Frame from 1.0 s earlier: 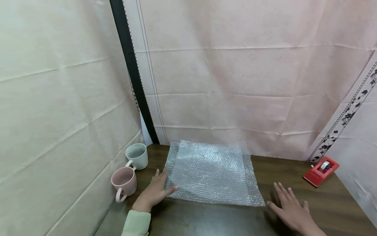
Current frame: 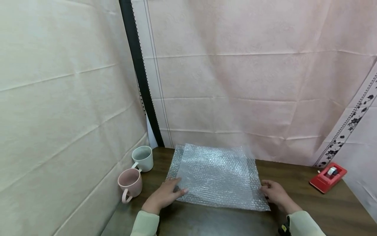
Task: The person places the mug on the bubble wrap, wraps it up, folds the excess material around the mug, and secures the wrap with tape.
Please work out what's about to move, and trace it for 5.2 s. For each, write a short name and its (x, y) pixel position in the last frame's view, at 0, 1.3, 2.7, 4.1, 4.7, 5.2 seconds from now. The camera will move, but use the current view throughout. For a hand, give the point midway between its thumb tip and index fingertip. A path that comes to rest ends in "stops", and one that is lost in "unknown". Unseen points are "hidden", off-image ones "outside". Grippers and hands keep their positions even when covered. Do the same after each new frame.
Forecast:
clear bubble wrap sheet: (221, 178) (225, 181) (234, 195) hidden hidden hidden
right hand: (260, 185) (266, 193) (277, 214) unknown

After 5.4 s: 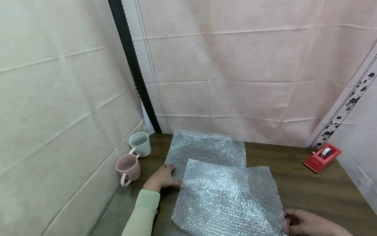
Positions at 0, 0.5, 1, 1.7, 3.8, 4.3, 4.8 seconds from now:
clear bubble wrap sheet: hidden (227, 200) (227, 200) (226, 198) (228, 186) stops
left hand: (178, 175) (178, 178) (178, 179) (196, 181) (134, 161) (133, 163) (132, 164)

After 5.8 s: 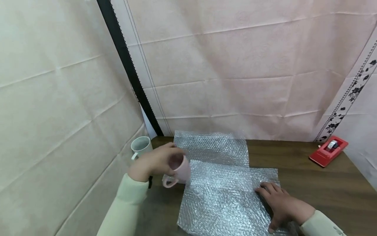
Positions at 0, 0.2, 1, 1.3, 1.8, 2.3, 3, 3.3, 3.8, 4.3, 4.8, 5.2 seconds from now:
pink mug: (180, 170) (198, 173) (239, 194) stops
clear bubble wrap sheet: (231, 199) (231, 199) (231, 199) (231, 199) (231, 199) (244, 212) (220, 231) outside outside (206, 234) outside (224, 231)
left hand: (181, 167) (199, 172) (241, 194) (241, 195) (237, 192) (234, 190) (228, 195) (228, 194) (228, 195) (215, 187) (183, 205) (187, 206)
right hand: (260, 208) (260, 208) (259, 208) (258, 208) (261, 205) (273, 179) (259, 175) (249, 180) (244, 183) stops

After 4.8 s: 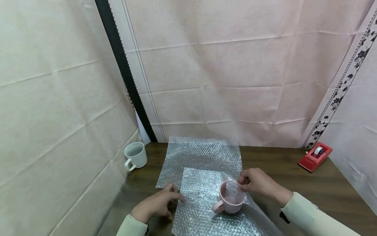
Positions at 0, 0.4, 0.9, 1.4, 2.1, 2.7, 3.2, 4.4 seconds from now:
clear bubble wrap sheet: (225, 216) (226, 216) (231, 215) (233, 209) stops
left hand: (177, 211) (182, 212) (200, 189) (222, 185) (224, 188) (213, 176) (196, 172) (210, 172)
right hand: (238, 188) (237, 189) (237, 189) (236, 189) (233, 194) stops

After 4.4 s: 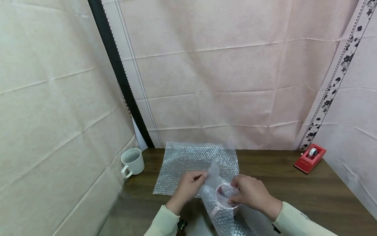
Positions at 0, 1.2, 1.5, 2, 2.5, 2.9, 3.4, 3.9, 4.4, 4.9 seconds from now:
pink mug: (227, 199) (227, 199) (227, 199) (227, 199) (231, 201) (232, 202) (234, 201) (238, 197) hidden hidden
clear bubble wrap sheet: (230, 211) (238, 213) (235, 214) (237, 211) (237, 212) (239, 212) (244, 211) (256, 210) (243, 206) (240, 204)
left hand: (208, 175) (230, 207) (223, 197) (224, 205) (224, 204) (225, 205) (227, 205) (233, 205) (234, 206) (233, 196)
right hand: (229, 197) (229, 187) (229, 190) (230, 190) (229, 190) (230, 189) (257, 204) (285, 208) (244, 187) (238, 188)

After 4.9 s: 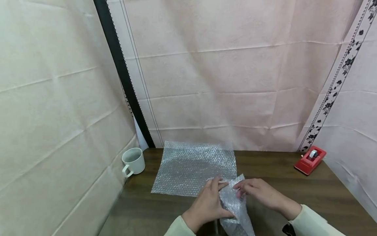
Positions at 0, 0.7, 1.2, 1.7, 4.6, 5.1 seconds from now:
clear bubble wrap sheet: (236, 205) (233, 207) (234, 208) (239, 203) (292, 177) (292, 177)
left hand: (230, 197) (222, 207) (222, 205) (228, 204) (282, 175) (281, 176)
right hand: (235, 189) (231, 199) (233, 191) (243, 201) unknown

